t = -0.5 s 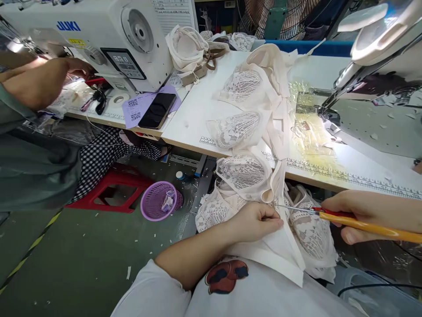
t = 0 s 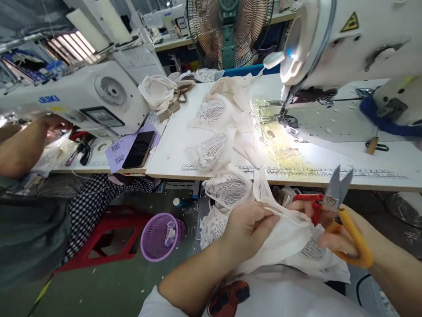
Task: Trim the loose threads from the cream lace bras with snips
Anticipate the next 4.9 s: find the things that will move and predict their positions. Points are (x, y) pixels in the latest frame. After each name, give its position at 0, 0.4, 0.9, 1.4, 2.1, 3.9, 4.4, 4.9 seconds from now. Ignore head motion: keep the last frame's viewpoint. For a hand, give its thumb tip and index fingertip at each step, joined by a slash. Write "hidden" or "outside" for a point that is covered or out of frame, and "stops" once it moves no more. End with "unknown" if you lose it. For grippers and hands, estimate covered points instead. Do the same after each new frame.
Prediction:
scissors with orange and red handles: (335, 211) (351, 219) (327, 223) (338, 224) (339, 231) hidden (354, 243) (339, 238)
cream lace bra: (260, 225) (269, 226) (273, 223) (268, 226) (273, 216) (275, 223) stops
left hand: (278, 218)/(285, 225) (277, 213)/(263, 188) (281, 212)/(275, 209) (282, 215)/(277, 209) (299, 225)/(294, 229) (312, 217)/(297, 225) (315, 218)/(300, 223) (307, 215)/(296, 218)
right hand: (310, 238)/(310, 224) (311, 225)/(315, 226) (302, 225)/(304, 218) (307, 224)/(309, 228) (313, 239)/(308, 228) unknown

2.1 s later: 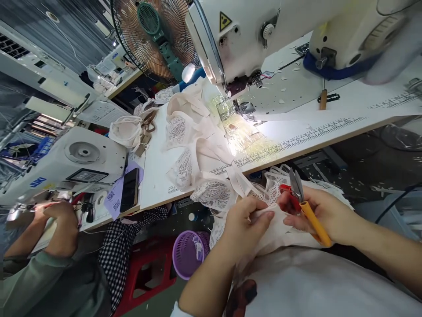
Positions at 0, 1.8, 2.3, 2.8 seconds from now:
scissors with orange and red handles: (303, 204) hidden (326, 208) (303, 212)
left hand: (270, 212)/(269, 216) (274, 202)/(266, 213) (275, 203)/(269, 210) (271, 201)/(267, 205)

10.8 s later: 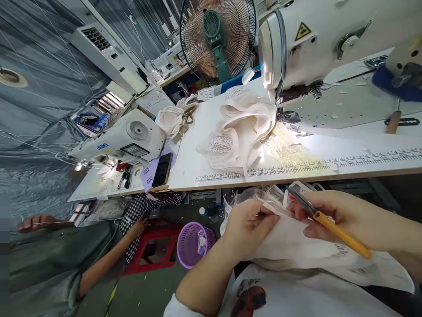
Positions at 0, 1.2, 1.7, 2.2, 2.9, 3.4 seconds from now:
scissors with orange and red handles: (320, 216) (319, 215) (317, 218) (315, 222) (326, 209) (322, 208)
cream lace bra: (290, 240) (279, 234) (277, 233) (286, 242) (283, 238) (282, 241)
left hand: (276, 216)/(279, 221) (261, 215)/(256, 223) (265, 224)/(259, 202) (283, 218)/(280, 222) (281, 197)/(278, 203) (285, 199)/(274, 207)

